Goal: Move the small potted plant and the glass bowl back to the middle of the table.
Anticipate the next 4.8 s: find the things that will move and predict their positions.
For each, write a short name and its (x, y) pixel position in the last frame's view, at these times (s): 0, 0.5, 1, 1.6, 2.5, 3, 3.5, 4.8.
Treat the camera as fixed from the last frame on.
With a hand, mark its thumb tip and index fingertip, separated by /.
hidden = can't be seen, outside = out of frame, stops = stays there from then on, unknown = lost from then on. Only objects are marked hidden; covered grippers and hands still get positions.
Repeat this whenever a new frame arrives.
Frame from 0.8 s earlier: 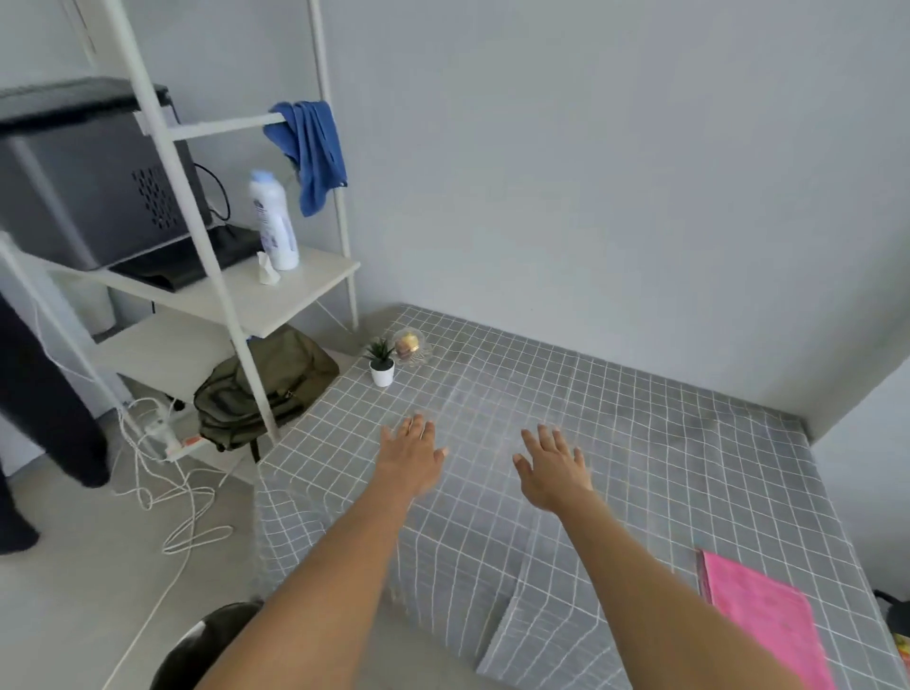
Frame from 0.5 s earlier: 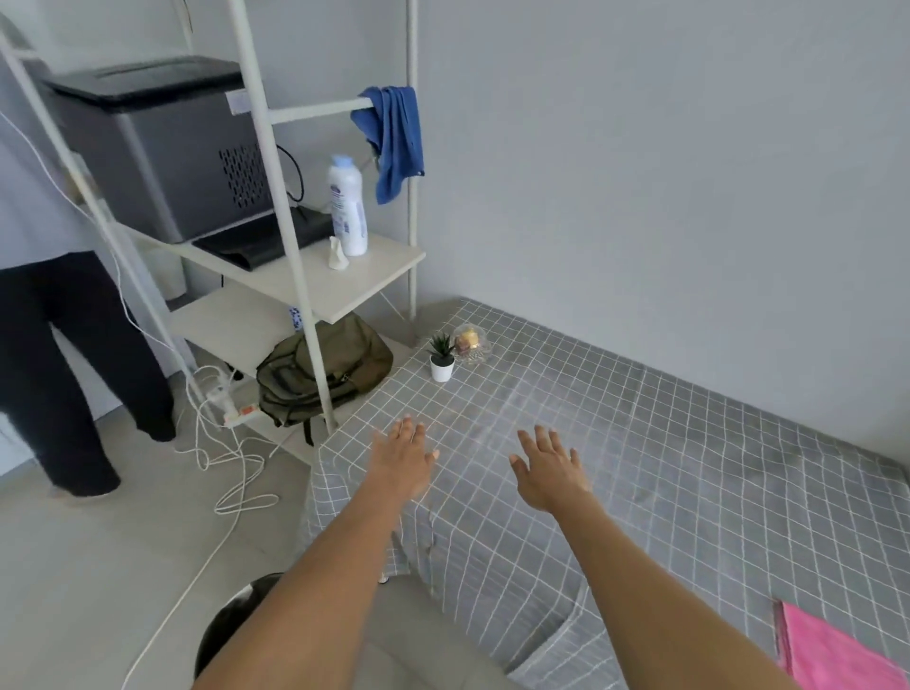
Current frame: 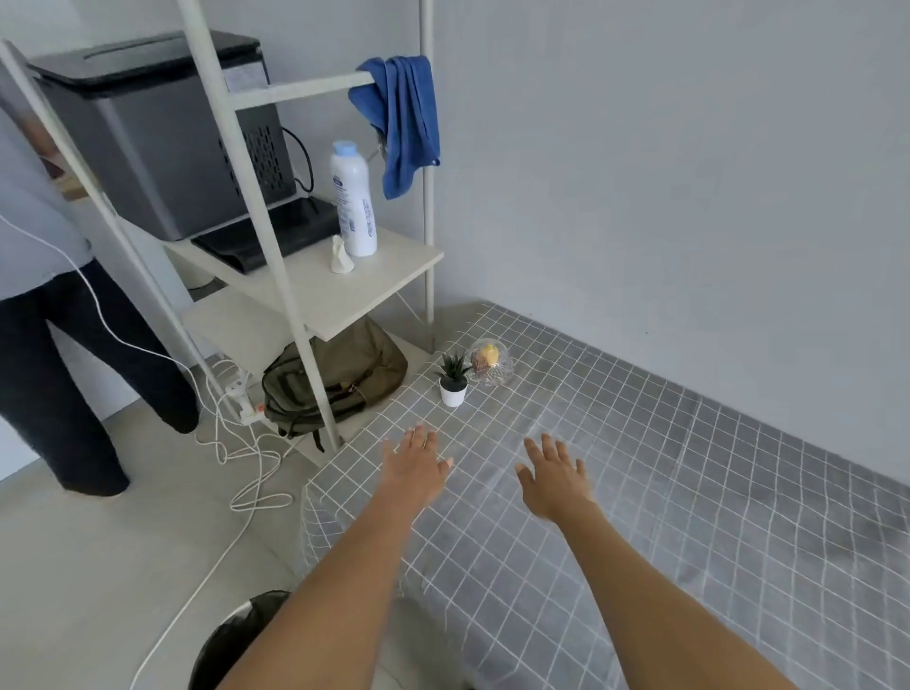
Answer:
small succulent in white pot: (454, 383) (454, 383) (454, 383) (454, 383) (457, 384) (537, 407) (634, 431) (661, 427)
glass bowl with ornaments: (489, 360) (489, 360) (489, 360) (486, 360) (516, 382) (640, 436) (738, 485) (727, 461)
left hand: (446, 454)/(429, 423) (443, 430)/(426, 408) (450, 406)/(424, 383) (466, 393)/(442, 376) (467, 399)/(446, 378) (540, 426)/(521, 393) (635, 452)/(615, 412) (666, 454)/(628, 411)
right hand: (519, 461)/(529, 432) (507, 412)/(513, 390) (495, 371)/(513, 347) (464, 380)/(496, 341) (496, 394)/(529, 365) (608, 447)/(664, 420) (701, 489)/(770, 472) (696, 467)/(761, 447)

